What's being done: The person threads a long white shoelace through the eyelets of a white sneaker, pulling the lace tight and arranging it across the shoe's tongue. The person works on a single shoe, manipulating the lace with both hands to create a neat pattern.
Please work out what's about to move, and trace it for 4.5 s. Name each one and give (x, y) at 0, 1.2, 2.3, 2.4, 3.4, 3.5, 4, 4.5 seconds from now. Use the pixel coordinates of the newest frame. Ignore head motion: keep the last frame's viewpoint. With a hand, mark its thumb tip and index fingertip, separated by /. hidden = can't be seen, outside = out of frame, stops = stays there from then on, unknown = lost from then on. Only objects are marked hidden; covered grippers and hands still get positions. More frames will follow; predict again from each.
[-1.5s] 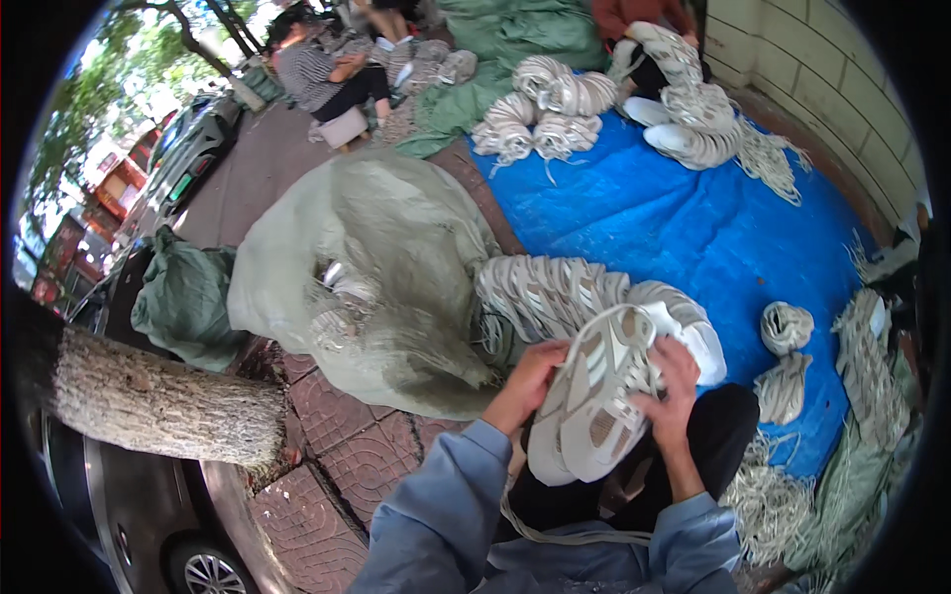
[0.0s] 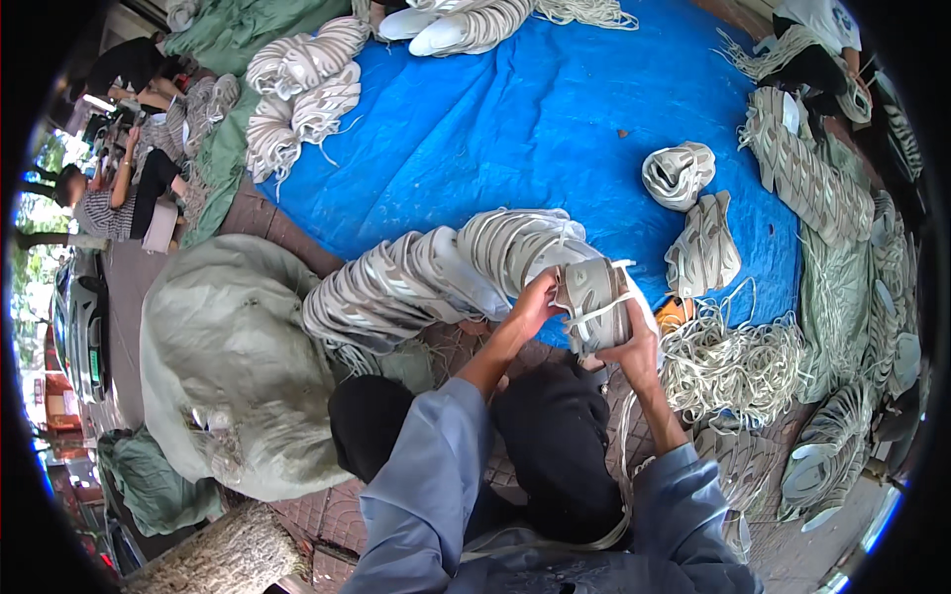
bunch of laced white sneaker uppers: (594, 304) (593, 256) (604, 275) stops
white and beige sneaker upper: hidden hidden (723, 288) (721, 296) (775, 374) (740, 451) (612, 462) (529, 399)
short stack of unlaced sneaker uppers: (703, 248) (703, 248) (674, 283) (669, 286) (690, 285) stops
left hand: (553, 270)/(572, 270) (560, 275)/(560, 263) (538, 318)/(538, 302) (538, 322)/(539, 306) (649, 438)/(685, 410) (627, 453)/(645, 431) (498, 405)/(528, 392) (435, 354)/(463, 342)
right hand: (601, 356)/(622, 293) (561, 313)/(545, 304) (704, 308)/(697, 296) (695, 317)/(692, 306) (791, 398)/(788, 369) (773, 428)/(762, 404) (747, 359)/(677, 237) (584, 357)/(554, 309)

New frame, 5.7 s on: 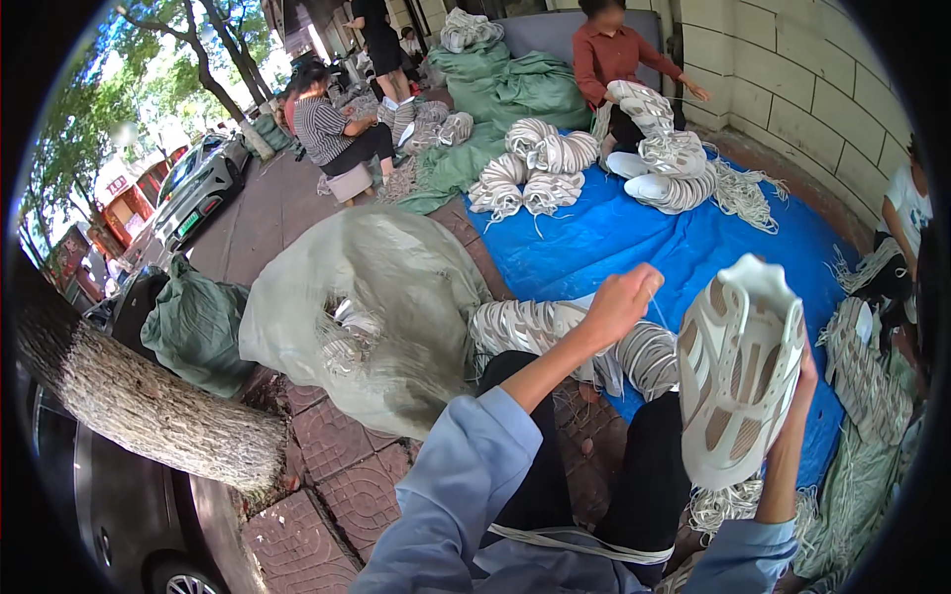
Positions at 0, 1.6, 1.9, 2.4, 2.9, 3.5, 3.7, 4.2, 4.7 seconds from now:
white and beige sneaker upper: (740, 371) (640, 428) (647, 427) (643, 416) (643, 416) (643, 416) (643, 416) (631, 422) (625, 423)
long white shoelace: hidden hidden hidden (643, 506) (653, 483) (637, 464) (640, 462) (656, 502) (655, 513)
left hand: (656, 278)/(655, 285) (602, 459)/(611, 436) (608, 460)/(619, 436) (599, 534)/(606, 528) (550, 469)/(544, 479) (649, 437)/(665, 448) (643, 441)/(658, 448) (610, 513)/(632, 485) (615, 511)/(634, 486)
right hand: (807, 349)/(789, 312) (643, 482)/(648, 466) (572, 531)/(575, 525) (689, 489)/(685, 479) (813, 469)/(813, 465) (653, 476)/(650, 458) (645, 478)/(640, 465) (641, 451)/(645, 451) (636, 457)/(642, 454)

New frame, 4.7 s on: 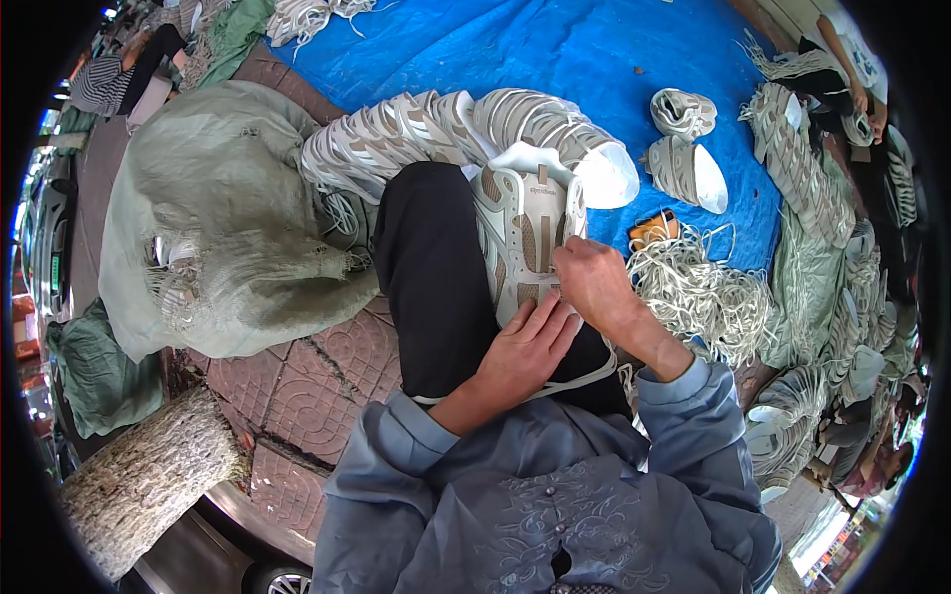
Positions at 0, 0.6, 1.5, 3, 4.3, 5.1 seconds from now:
white and beige sneaker upper: (530, 242) (531, 240) (530, 240) (524, 238) (499, 240) (500, 245)
long white shoelace: (609, 347) (609, 348) (608, 347) (605, 340) (535, 276) (535, 270)
left hand: (557, 353)/(571, 318) (557, 352)/(571, 320) (558, 354)/(573, 323) (556, 350)/(572, 320) (508, 267)/(506, 266) (515, 246)/(521, 249)
right hand: (561, 275)/(567, 270) (567, 268)/(568, 267) (565, 266)/(562, 264) (549, 266)/(547, 257) (536, 266)/(530, 257) (554, 279)/(548, 247)

